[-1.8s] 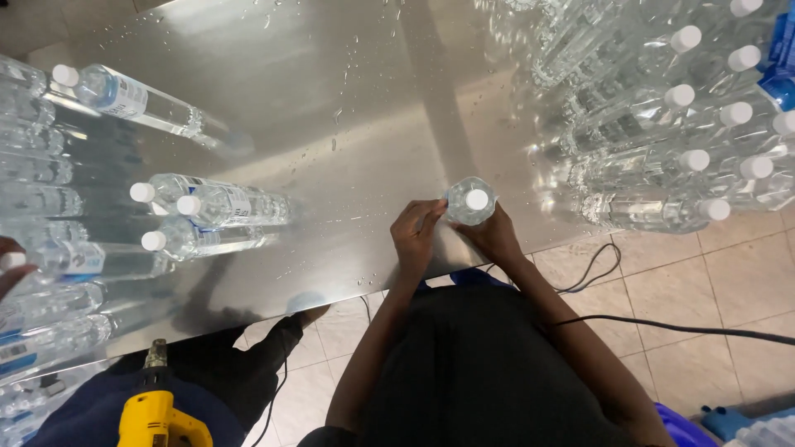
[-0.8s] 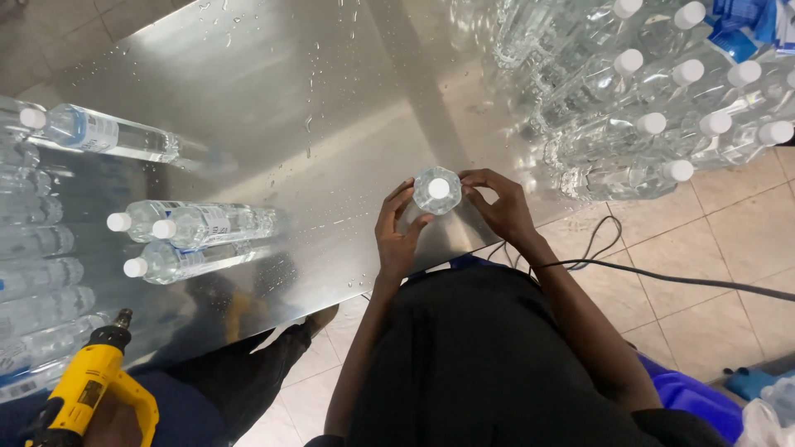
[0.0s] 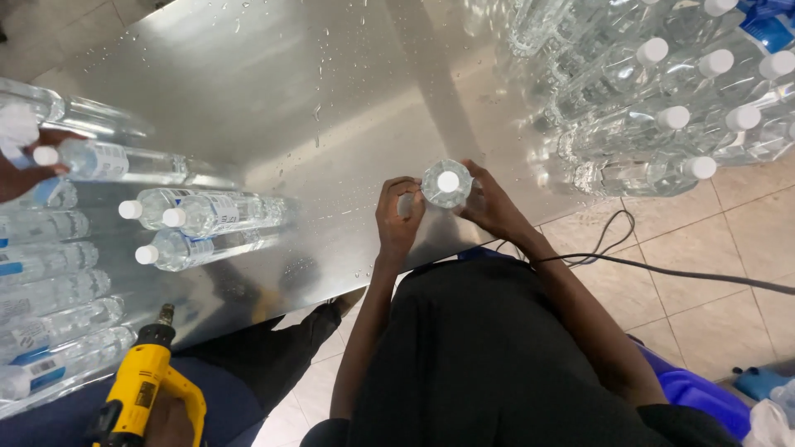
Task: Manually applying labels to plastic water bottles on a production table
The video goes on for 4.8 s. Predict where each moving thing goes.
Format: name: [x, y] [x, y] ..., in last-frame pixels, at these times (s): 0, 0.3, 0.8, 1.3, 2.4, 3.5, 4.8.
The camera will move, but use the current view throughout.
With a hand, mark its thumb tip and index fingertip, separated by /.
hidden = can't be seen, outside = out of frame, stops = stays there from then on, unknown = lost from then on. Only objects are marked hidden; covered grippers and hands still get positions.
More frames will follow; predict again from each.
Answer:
clear water bottle with white cap: [446, 185] [420, 190] [251, 244] stops
clear water bottle with white cap: [658, 174] hidden hidden hidden [471, 160] stops
blue and white label sleeve: hidden hidden hidden hidden hidden [726, 33] [482, 204]
left hand: [420, 190]/[417, 188] [393, 198]/[391, 197] [288, 284]/[269, 285] [420, 201]/[413, 188] [505, 184]/[445, 148] [536, 157]/[516, 107] [426, 145]/[444, 194]
right hand: [453, 210]/[466, 164] [415, 213]/[434, 170] [353, 227]/[346, 179] [622, 65]/[676, 38] [458, 165]/[464, 140] [747, 48]/[777, 2] [474, 195]/[489, 172]

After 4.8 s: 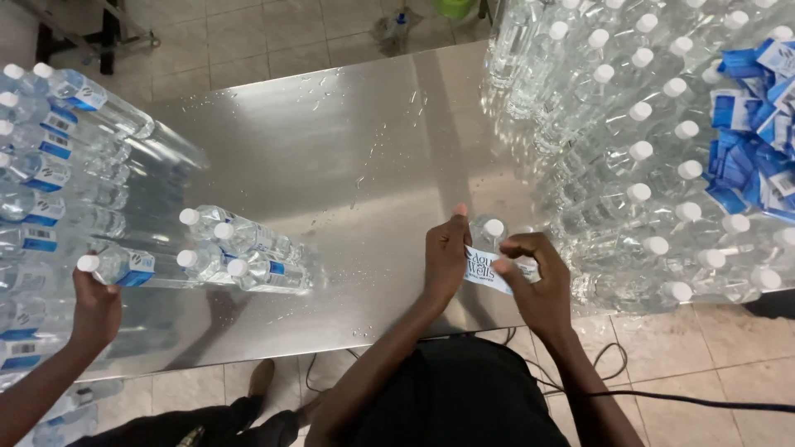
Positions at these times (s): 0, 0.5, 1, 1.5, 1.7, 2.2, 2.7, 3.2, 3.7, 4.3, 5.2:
clear water bottle with white cap: [487, 238] [487, 238] [487, 238] [487, 238] [487, 238] [492, 236] [493, 234] [497, 229] [494, 230] [489, 234] [409, 251]
blue and white label sleeve: [497, 269] [504, 270] [493, 322] [495, 308] [532, 259] [509, 209] [515, 196] [520, 195] [510, 208] [487, 227] [395, 252]
left hand: [461, 213]/[467, 255] [479, 253]/[480, 230] [488, 287]/[486, 297] [484, 295]/[492, 302] [499, 249]/[485, 251] [500, 212]/[487, 233] [479, 226]/[489, 202] [479, 230]/[479, 210] [470, 236]/[473, 217] [463, 241]/[465, 238] [390, 261]/[395, 259]
right hand: [492, 260]/[506, 246] [495, 256]/[497, 255] [499, 273]/[492, 275] [498, 318]/[497, 310] [516, 293]/[517, 285] [513, 255]/[511, 252] [499, 251]/[502, 251] [517, 230]/[514, 216] [519, 240]/[513, 224] [473, 265]/[497, 225] [408, 275]/[431, 246]

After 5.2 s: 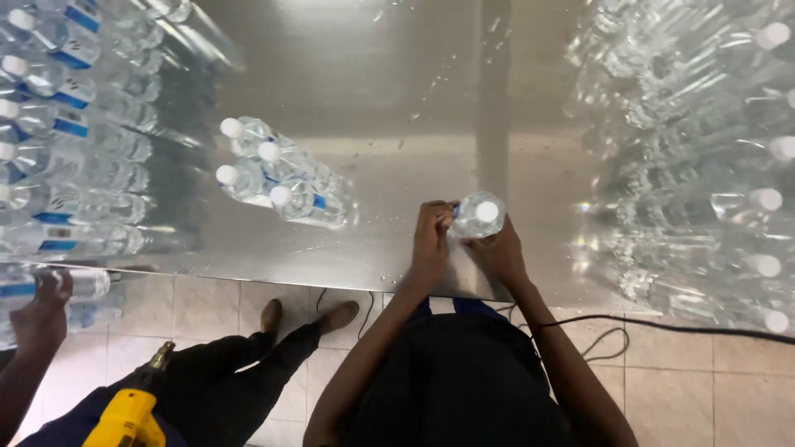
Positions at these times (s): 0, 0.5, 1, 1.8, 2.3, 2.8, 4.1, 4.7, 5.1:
clear water bottle with white cap: [477, 216] [303, 245] [295, 244] stops
clear water bottle with white cap: hidden hidden hidden [540, 217] [510, 227] stops
blue and white label sleeve: [467, 216] [306, 245] stops
blue and white label sleeve: hidden hidden hidden hidden outside [665, 218] [560, 250] [530, 257] [511, 261]
left hand: [447, 220]/[451, 217] [274, 272]/[275, 270] [365, 267]/[350, 265] [569, 242]/[536, 201] [512, 253]/[473, 194] [641, 243]/[608, 173] [557, 255]/[543, 239] [525, 255]/[511, 232] [491, 241]/[480, 227]
right hand: [458, 237]/[488, 209] [333, 258]/[330, 227] [723, 185]/[765, 195] [698, 179]/[707, 160] outside [687, 210]/[692, 203] [568, 252]/[593, 212] [521, 250]/[547, 252] [539, 262]/[550, 259]

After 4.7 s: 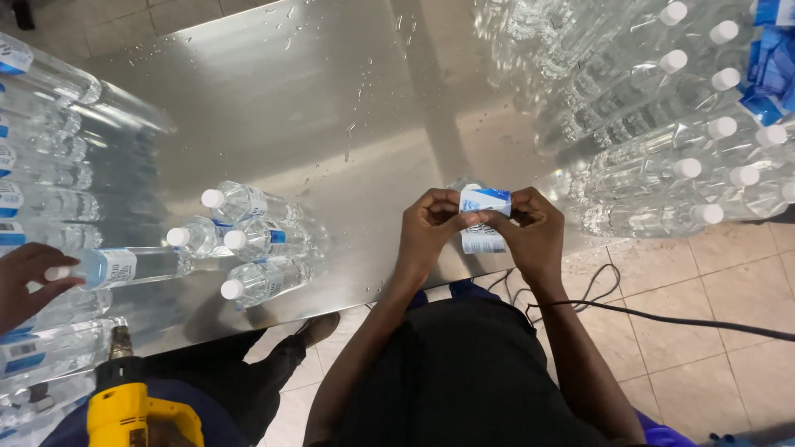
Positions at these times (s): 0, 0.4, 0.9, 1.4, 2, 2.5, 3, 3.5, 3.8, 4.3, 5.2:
clear water bottle with white cap: [467, 196] [467, 196] [467, 196] [468, 198] [466, 198] [466, 199] [394, 217] [306, 250] stops
clear water bottle with white cap: hidden hidden hidden hidden hidden hidden hidden hidden hidden [558, 144] [507, 172]
blue and white label sleeve: [484, 217] [468, 227] [470, 189] [476, 187] [472, 194] [459, 201] [388, 220] [309, 246] stops
left hand: [480, 217]/[463, 200] [447, 215]/[434, 204] [450, 203]/[442, 196] [456, 189]/[450, 169] [441, 190]/[450, 176] [434, 187]/[443, 182] [353, 228]/[351, 223] [374, 276]/[366, 271] [444, 217]/[443, 207] [472, 217]/[474, 209] [454, 220]/[455, 215]
right hand: [475, 214]/[500, 208] [495, 220]/[504, 214] [480, 177]/[474, 177] [491, 185]/[479, 164] [497, 194]/[489, 170] [459, 232]/[487, 180] [385, 239]/[399, 195] [488, 172]/[487, 141] [641, 53]/[674, 43] [550, 118]/[567, 111] outside

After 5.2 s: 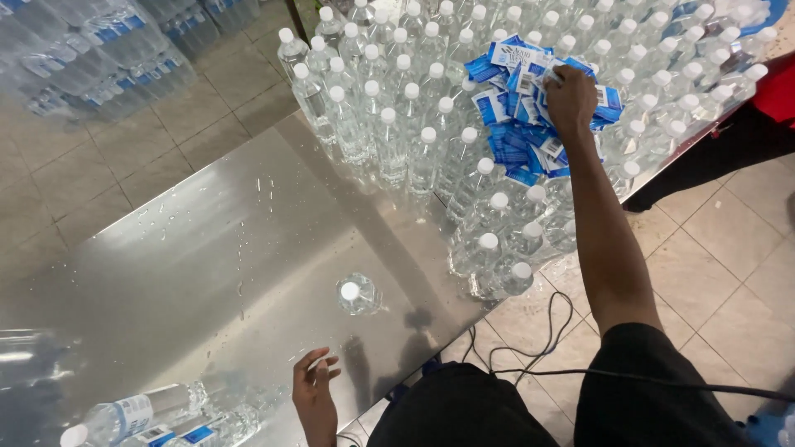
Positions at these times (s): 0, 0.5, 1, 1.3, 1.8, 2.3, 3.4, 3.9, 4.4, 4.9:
blue and white label sleeve: [555, 79] [373, 316] [356, 326] [349, 351] [346, 362] [374, 359] [331, 290] [345, 298] stops
left hand: [321, 361]/[325, 352] [357, 313]/[353, 279] [313, 324]/[347, 328] [323, 325]/[351, 349] [305, 316]/[327, 356] [338, 345]/[339, 323] [338, 289]/[329, 302] [332, 289]/[335, 273] [330, 298]/[330, 280] [326, 304]/[331, 282]
right hand: [546, 78]/[555, 68] [415, 312]/[391, 317] [357, 301]/[371, 302] [328, 346]/[356, 352] [347, 365]/[351, 333] [368, 341]/[372, 336] [356, 314]/[360, 305] [363, 316]/[361, 305] [366, 285]/[359, 272] [374, 287]/[368, 275]

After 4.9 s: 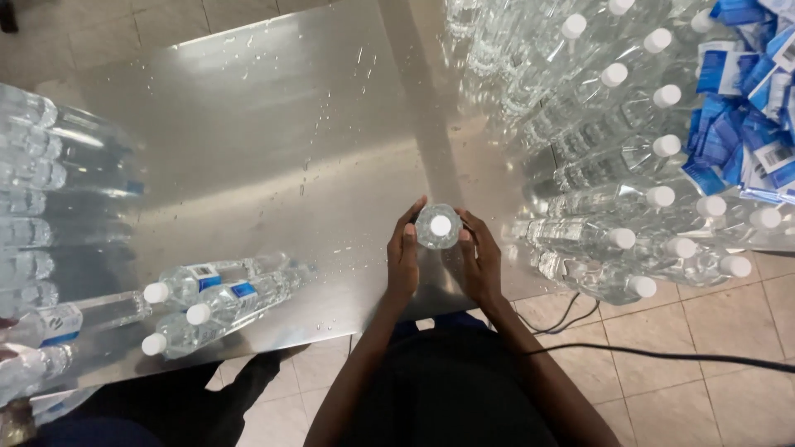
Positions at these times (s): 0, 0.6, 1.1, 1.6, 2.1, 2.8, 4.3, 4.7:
clear water bottle with white cap: [437, 227] [442, 218] [284, 241] [274, 252] stops
clear water bottle with white cap: hidden hidden hidden [583, 254] [476, 266] [412, 249] hidden [427, 270]
blue and white label sleeve: [436, 230] [428, 220] [286, 249] [267, 251] stops
blue and white label sleeve: hidden hidden hidden hidden hidden outside [483, 259] [449, 278]
left hand: [408, 226]/[419, 203] [372, 254]/[371, 238] outside/[470, 382] [391, 298]/[399, 286] [457, 318]/[449, 278] [429, 267]/[386, 235] [486, 249]/[483, 229] [443, 215]/[463, 243]
right hand: [466, 230]/[460, 211] [421, 256]/[453, 206] [299, 266]/[292, 222] [599, 236]/[635, 227] [462, 240]/[476, 237] outside [515, 250]/[503, 234] [414, 296]/[433, 282]

